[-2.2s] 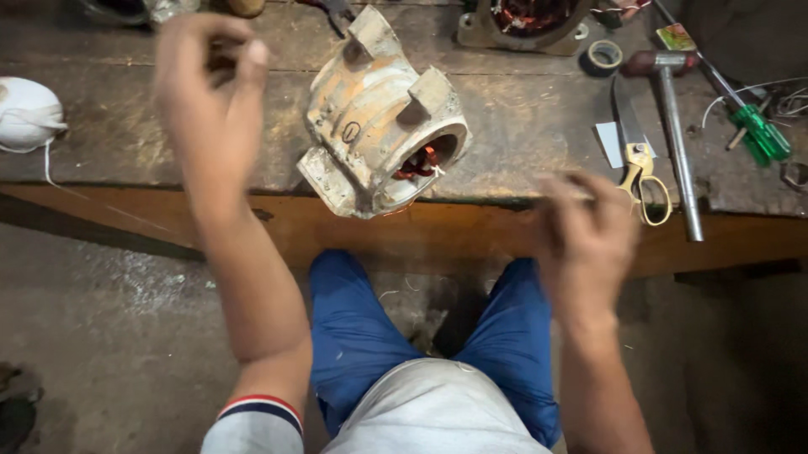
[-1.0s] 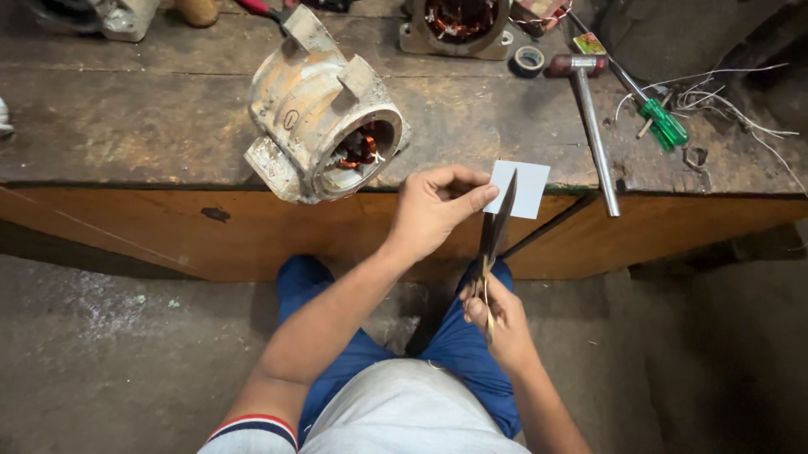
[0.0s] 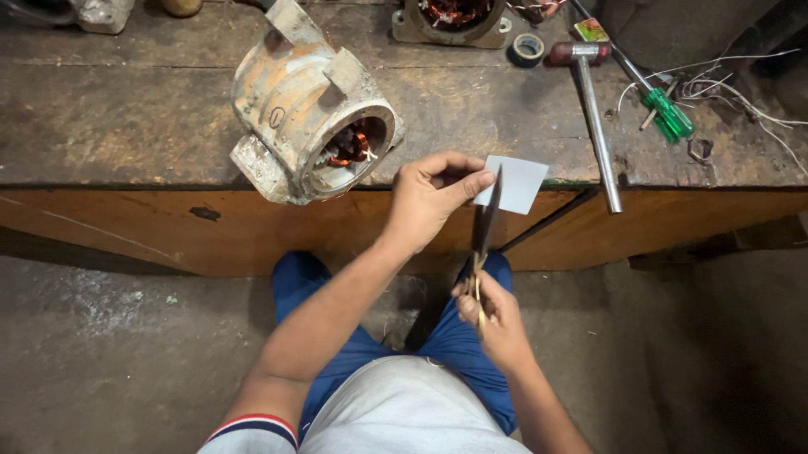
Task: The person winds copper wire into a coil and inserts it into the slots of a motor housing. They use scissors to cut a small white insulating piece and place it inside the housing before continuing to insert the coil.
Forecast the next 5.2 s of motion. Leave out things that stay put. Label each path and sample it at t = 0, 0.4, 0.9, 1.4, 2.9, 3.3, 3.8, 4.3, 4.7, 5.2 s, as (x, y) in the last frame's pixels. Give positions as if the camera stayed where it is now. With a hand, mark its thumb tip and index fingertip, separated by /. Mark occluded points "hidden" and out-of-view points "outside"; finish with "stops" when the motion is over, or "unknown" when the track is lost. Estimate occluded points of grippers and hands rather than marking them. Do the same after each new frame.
grey cast motor housing: (313, 108) (313, 108) (313, 108) (313, 108) (313, 108) (313, 108) (313, 108) (313, 108) (313, 108) (282, 97)
brass-handled scissors: (480, 256) (481, 253) (483, 251) (507, 233) (504, 118) stops
white insulating paper sheet: (514, 184) (512, 186) (517, 176) (474, 107) stops
small white insulating strip: hidden hidden (487, 181) (509, 157) (363, 209) (336, 159) (339, 159) hidden hidden hidden
copper wire coil: (351, 148) (351, 148) (351, 148) (351, 148) (351, 148) (351, 148) (351, 148) (351, 148) (351, 148) (314, 144)
left hand: (484, 179)/(485, 168) (484, 183)/(484, 176) (486, 179)/(485, 173) (511, 138)/(511, 141) (348, 242)/(328, 218) (373, 259)/(360, 240) (388, 269)/(376, 249) (374, 268)/(363, 254) (316, 198)/(208, 150) (288, 159)/(237, 83)
right hand: (463, 295)/(457, 294) (464, 293)/(460, 291) (462, 291)/(464, 299) (485, 271)/(483, 283) (378, 222)/(378, 211) (348, 174)/(343, 158) (360, 180)/(355, 155) (361, 176)/(341, 151) (378, 163)/(362, 142) (436, 122)/(442, 115)

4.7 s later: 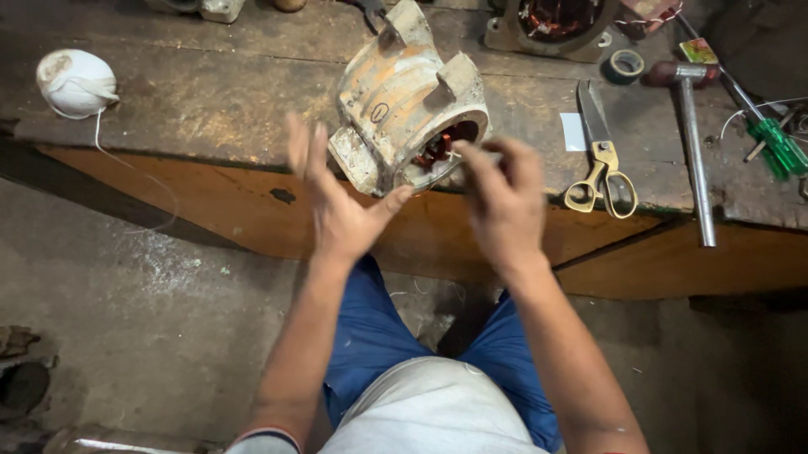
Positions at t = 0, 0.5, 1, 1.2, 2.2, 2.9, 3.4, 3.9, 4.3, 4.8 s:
grey cast motor housing: (409, 106) (395, 90) (433, 89) (449, 95) (435, 93) (420, 79) (427, 71) (420, 65) (420, 62) (429, 68)
copper wire coil: (438, 150) (422, 139) (426, 140) (443, 134) (427, 138) (427, 138) (435, 119) (441, 117) (446, 115) (452, 113)
left hand: (409, 193)/(322, 133) (396, 151)/(365, 71) (425, 113)/(435, 21) (458, 91)/(453, 16) unknown
right hand: (475, 166)/(467, 143) (533, 131)/(542, 125) (541, 130)/(548, 126) (546, 125)/(554, 118) (549, 139)/(553, 124) (491, 113)/(481, 90) (463, 137)/(444, 112) (466, 132)/(439, 106) (462, 116)/(450, 91) (460, 118)/(470, 106)

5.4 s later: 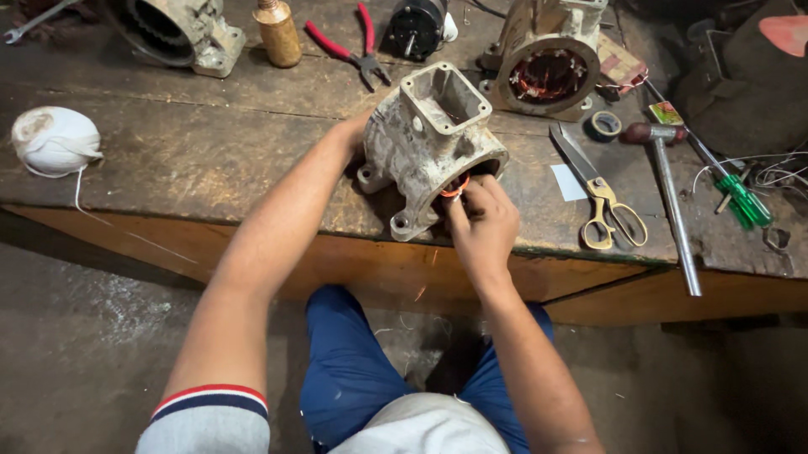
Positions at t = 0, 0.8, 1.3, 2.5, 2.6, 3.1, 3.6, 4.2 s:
left hand: (429, 120)/(445, 112) (394, 147)/(417, 110) (409, 105)/(425, 107) (412, 120)/(430, 118) (414, 129)/(430, 120) (413, 122)/(428, 123) unknown
right hand: (450, 192)/(456, 189) (459, 196)/(468, 190) (465, 195)/(475, 181) (468, 195)/(476, 184) (468, 195)/(478, 182) (468, 195)/(477, 182) (469, 198)/(477, 184) (459, 203)/(456, 187)

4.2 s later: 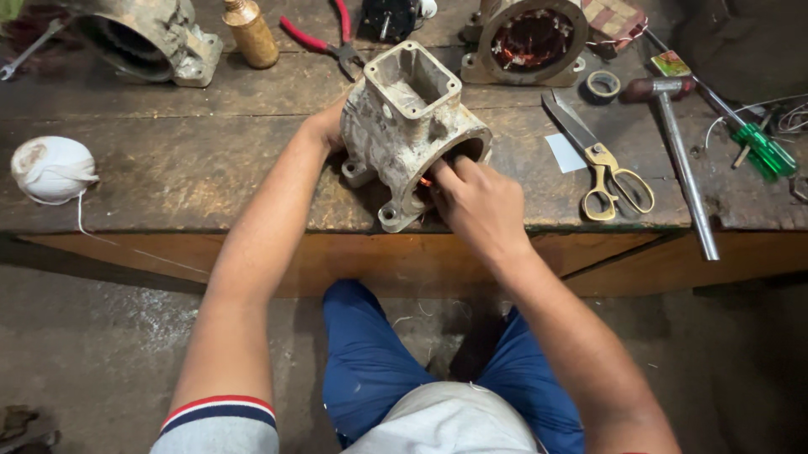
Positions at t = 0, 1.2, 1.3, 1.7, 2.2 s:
right hand: (442, 183)/(437, 166) (440, 168)/(452, 164) (444, 165)/(453, 162) (453, 169)/(460, 158) (446, 167)/(461, 160)

